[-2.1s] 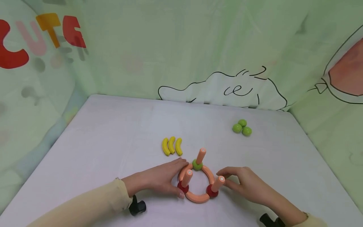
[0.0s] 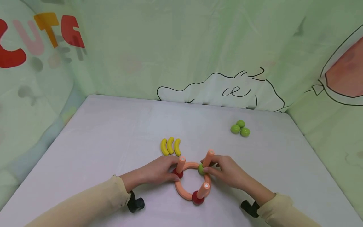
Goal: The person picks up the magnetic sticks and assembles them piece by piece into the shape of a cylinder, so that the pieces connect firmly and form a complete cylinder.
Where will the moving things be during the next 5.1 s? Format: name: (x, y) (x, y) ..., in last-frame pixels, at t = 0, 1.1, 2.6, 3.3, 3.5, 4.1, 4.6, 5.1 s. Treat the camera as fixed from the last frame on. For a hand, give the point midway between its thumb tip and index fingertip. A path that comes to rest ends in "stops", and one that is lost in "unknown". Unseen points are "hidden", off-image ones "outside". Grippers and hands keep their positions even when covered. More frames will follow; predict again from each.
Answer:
green magnetic ball: (245, 132) (245, 132) (246, 136) (244, 145) (245, 146) (231, 161) (208, 187) (205, 190)
right hand: (211, 168) (214, 178) (254, 135) (252, 144) (253, 146) (237, 164) (215, 191) (212, 194)

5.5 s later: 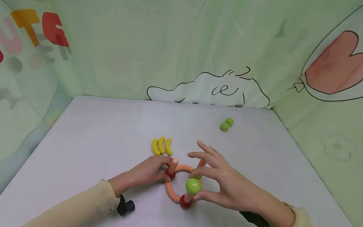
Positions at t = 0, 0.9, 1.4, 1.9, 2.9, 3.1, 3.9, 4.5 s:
green magnetic ball: (193, 186) (195, 187) (194, 191) (193, 189) (194, 190) (193, 190) (185, 190) (179, 190)
right hand: (201, 189) (202, 192) (203, 195) (202, 194) (211, 166) (208, 175) (209, 184) (213, 192)

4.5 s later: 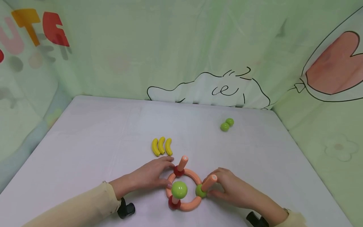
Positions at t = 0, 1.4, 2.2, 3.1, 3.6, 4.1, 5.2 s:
green magnetic ball: (179, 190) (175, 184) (174, 171) (174, 162) stops
left hand: (181, 176) (177, 182) (182, 185) (179, 183) stops
right hand: (213, 192) (201, 177) (207, 178) (205, 178) (207, 178) (211, 179) (199, 206)

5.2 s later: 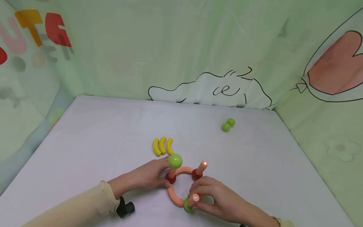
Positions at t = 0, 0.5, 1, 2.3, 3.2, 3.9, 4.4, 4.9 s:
green magnetic ball: (226, 127) (226, 127) (226, 127) (226, 127) (225, 128) (222, 138) (223, 152) (224, 153)
right hand: (199, 206) (200, 205) (215, 178) (209, 172) (234, 129) (229, 139) (230, 152) (231, 154)

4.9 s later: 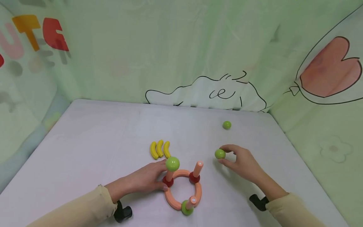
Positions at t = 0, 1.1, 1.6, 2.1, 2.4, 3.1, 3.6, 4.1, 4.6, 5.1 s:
green magnetic ball: (172, 164) (173, 164) (173, 163) (172, 164) (173, 164) (175, 161) (178, 158) (179, 158) (185, 154) (186, 154)
green magnetic ball: (220, 154) (196, 195) (196, 195) (197, 195) (197, 195) (192, 196) (185, 195) (181, 197) (175, 187) (174, 186)
left hand: (177, 184) (177, 184) (177, 184) (177, 184) (177, 184) (178, 181) (181, 177) (182, 184) (179, 179) (177, 181)
right hand: (227, 155) (204, 196) (203, 197) (210, 175) (208, 169) (205, 185) (208, 190) (208, 193) (210, 195) (210, 188)

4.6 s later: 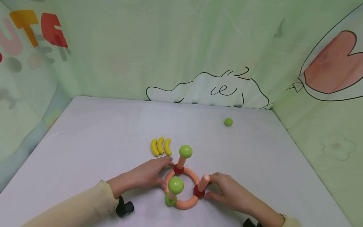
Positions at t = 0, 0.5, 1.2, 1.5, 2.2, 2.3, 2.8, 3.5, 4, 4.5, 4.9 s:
green magnetic ball: (185, 151) (187, 152) (187, 152) (192, 150) (197, 153) stops
green magnetic ball: (176, 185) (174, 184) (174, 184) (173, 177) (170, 171) stops
curved yellow magnetic stick: (167, 146) (167, 146) (167, 146) (167, 146) (167, 146) (167, 146) (167, 146) (167, 146) (169, 147) (179, 151) (186, 150)
left hand: (180, 177) (178, 179) (181, 189) (180, 183) (177, 186) (177, 186) (178, 184) (179, 180) (179, 181) (181, 182) (179, 186)
right hand: (211, 193) (211, 186) (203, 175) (205, 176) (209, 171) (214, 158) (235, 121) (185, 144) (182, 147) (189, 151) (198, 151)

